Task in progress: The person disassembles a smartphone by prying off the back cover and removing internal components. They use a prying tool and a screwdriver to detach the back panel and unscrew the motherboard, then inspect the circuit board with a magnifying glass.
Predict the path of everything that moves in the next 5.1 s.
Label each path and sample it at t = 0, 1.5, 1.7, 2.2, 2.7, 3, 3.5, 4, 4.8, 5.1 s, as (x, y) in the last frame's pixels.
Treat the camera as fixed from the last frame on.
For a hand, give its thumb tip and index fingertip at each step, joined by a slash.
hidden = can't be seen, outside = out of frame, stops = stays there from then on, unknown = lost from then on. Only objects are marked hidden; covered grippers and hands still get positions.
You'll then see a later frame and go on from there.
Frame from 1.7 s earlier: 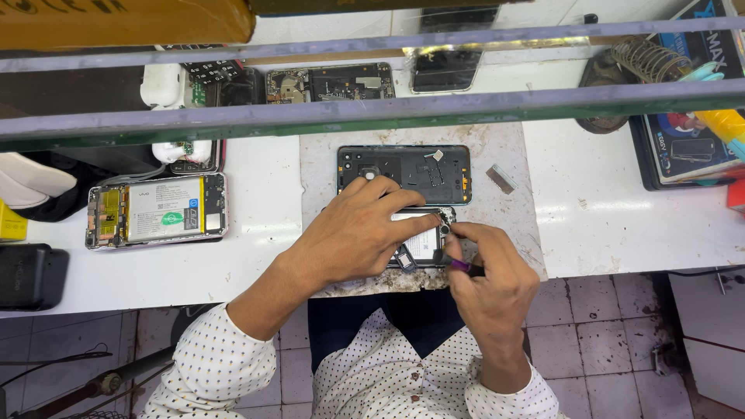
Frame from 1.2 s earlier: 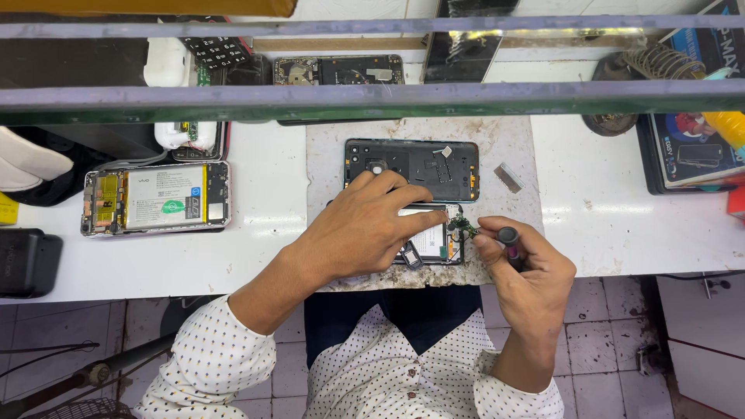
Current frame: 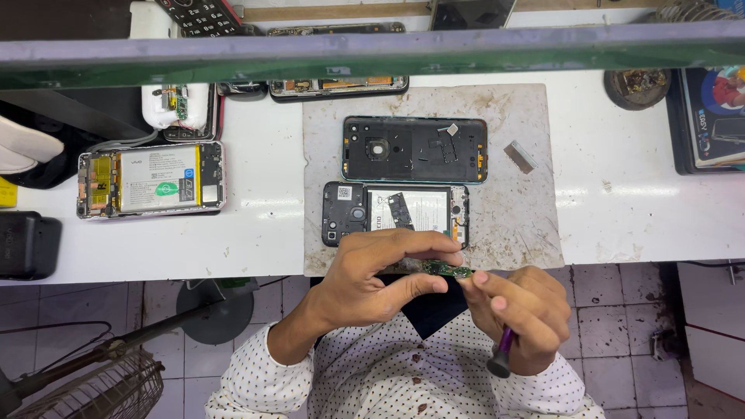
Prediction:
purple and black screwdriver: (503, 348) (592, 238) (587, 180) (563, 191) stops
left hand: (445, 287)/(453, 244) (444, 287)/(436, 255) (446, 286)/(438, 254) (446, 284)/(438, 252) (442, 282)/(438, 253) (441, 285)/(435, 256) (440, 279)/(434, 252) (442, 280)/(435, 246) (434, 295)/(436, 246) (425, 275)/(429, 247)
right hand: (461, 283)/(502, 294) (531, 230)/(578, 204) (573, 187)/(595, 162) (464, 273)/(473, 240) (451, 276)/(456, 260) (457, 277)/(462, 268) (453, 277)/(466, 246) (455, 276)/(464, 251) stops

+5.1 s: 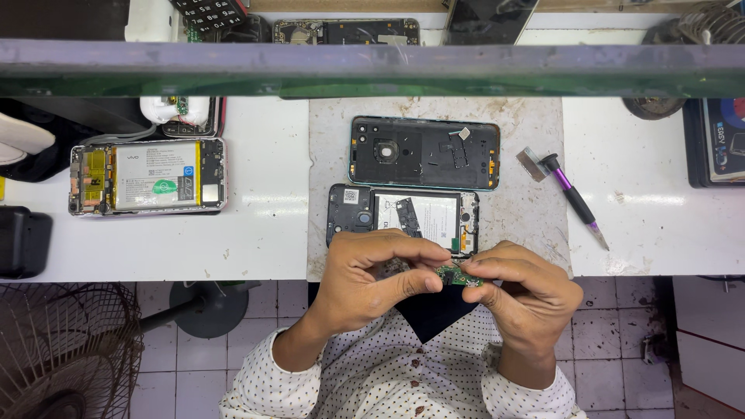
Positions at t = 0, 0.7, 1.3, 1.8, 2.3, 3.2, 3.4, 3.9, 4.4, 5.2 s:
small green circuit board: (459, 276) (457, 276) (456, 275) (457, 276) (455, 267) (461, 266) (459, 267) (412, 244) (359, 225) hidden
left hand: (435, 282)/(441, 253) (418, 271)/(423, 271) (447, 316)/(443, 252) (451, 295)/(445, 264) (452, 284)/(443, 250) (459, 285)/(451, 251) (457, 286)/(448, 252) (402, 255)/(399, 231) (354, 228)/(360, 214) (368, 234)/(370, 215)
right hand: (465, 289)/(476, 263) (466, 289)/(476, 263) (467, 289)/(478, 263) (463, 335)/(482, 307) (505, 361)/(525, 343) (707, 331)/(733, 325) outside outside outside outside

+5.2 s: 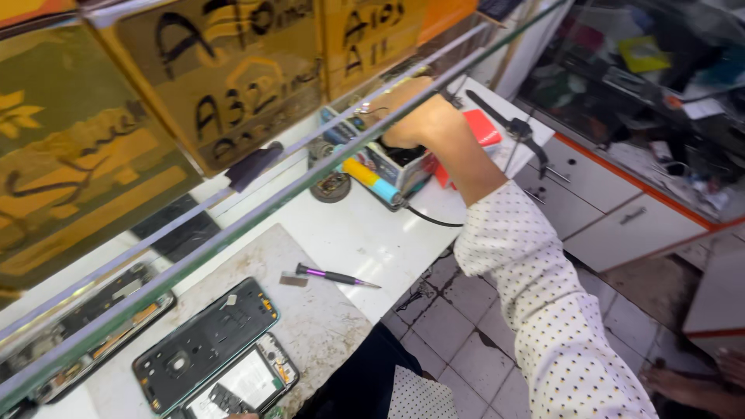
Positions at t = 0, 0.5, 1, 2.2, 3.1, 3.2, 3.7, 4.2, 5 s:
white folding magnifying glass: hidden hidden (397, 101) (266, 418) (272, 415) (270, 416) (269, 416) (272, 416) (278, 409)
right hand: (390, 125)/(380, 119) (383, 121)/(375, 95) (386, 111)/(403, 102) outside/(266, 397) outside/(272, 394) outside/(270, 395) outside/(270, 396) outside/(272, 395) outside/(280, 386)

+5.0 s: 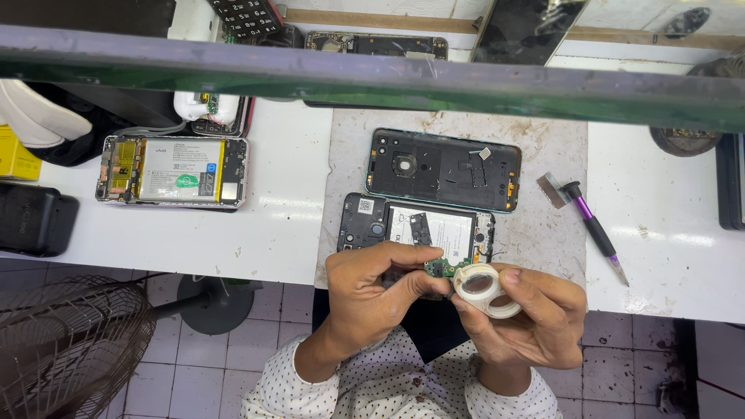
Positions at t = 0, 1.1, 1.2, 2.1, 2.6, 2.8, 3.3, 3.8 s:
white folding magnifying glass: (485, 290) (482, 297) (482, 297) (478, 300) stops
right hand: (465, 295)/(511, 277) (466, 299)/(504, 282) (465, 297)/(505, 282) (462, 303)/(501, 284) (460, 305)/(500, 284) (457, 306)/(497, 286) (450, 307)/(492, 285) (450, 307)/(492, 285)

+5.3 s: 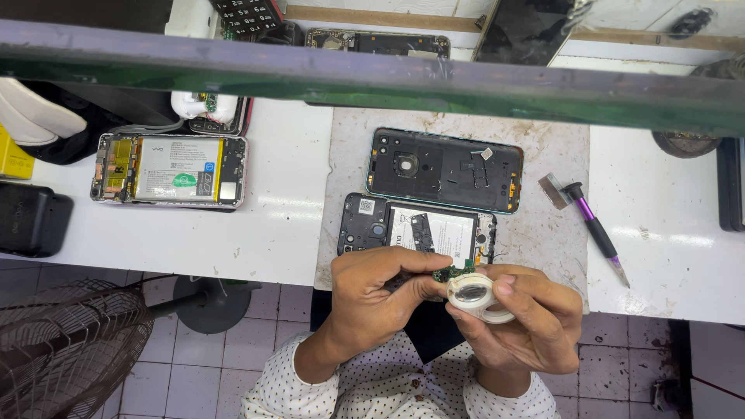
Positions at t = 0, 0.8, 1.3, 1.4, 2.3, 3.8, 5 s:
small green circuit board: (453, 272) (454, 271) (453, 270) (454, 270) (456, 271) (454, 275) (464, 262)
white folding magnifying glass: (477, 297) (473, 296) (470, 294) (469, 294) (463, 298) (461, 302) (496, 295)
right hand: (457, 302)/(499, 283) (449, 304)/(493, 284) (442, 303)/(489, 281) (442, 304)/(489, 282) (434, 307)/(480, 286) (431, 310)/(478, 290) (471, 300)/(522, 283)

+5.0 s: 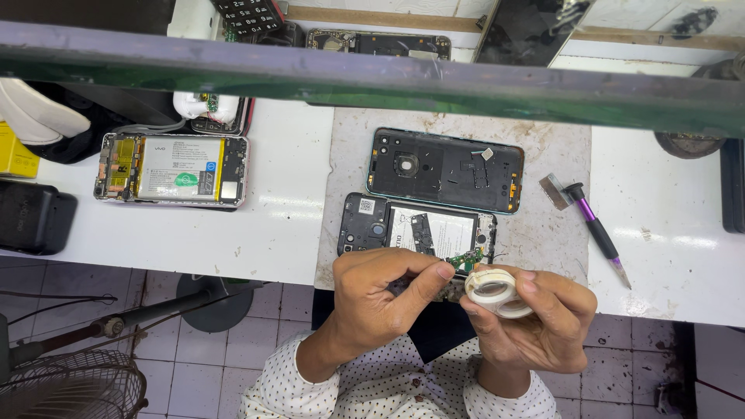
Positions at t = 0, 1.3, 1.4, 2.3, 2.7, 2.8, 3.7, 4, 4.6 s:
small green circuit board: (464, 260) (465, 263) (465, 263) (469, 271) (471, 277) (472, 278) (470, 280) (463, 279) (449, 262)
white folding magnifying glass: (497, 292) (494, 296) (483, 299) (559, 250) stops
left hand: (446, 268)/(443, 266) (448, 273)/(444, 269) (448, 272)/(445, 267) (450, 281)/(449, 272) (458, 290)/(457, 255) (457, 290)/(457, 255) (460, 301)/(460, 253) (453, 281)/(462, 257) (449, 259)/(444, 247)
right hand: (472, 298)/(522, 280) (468, 305)/(518, 286) (464, 309)/(510, 288) (479, 278)/(494, 256) (488, 284)/(505, 266) (489, 285)/(507, 265) (489, 290)/(505, 271) (480, 293)/(496, 276) (556, 278)/(563, 266)

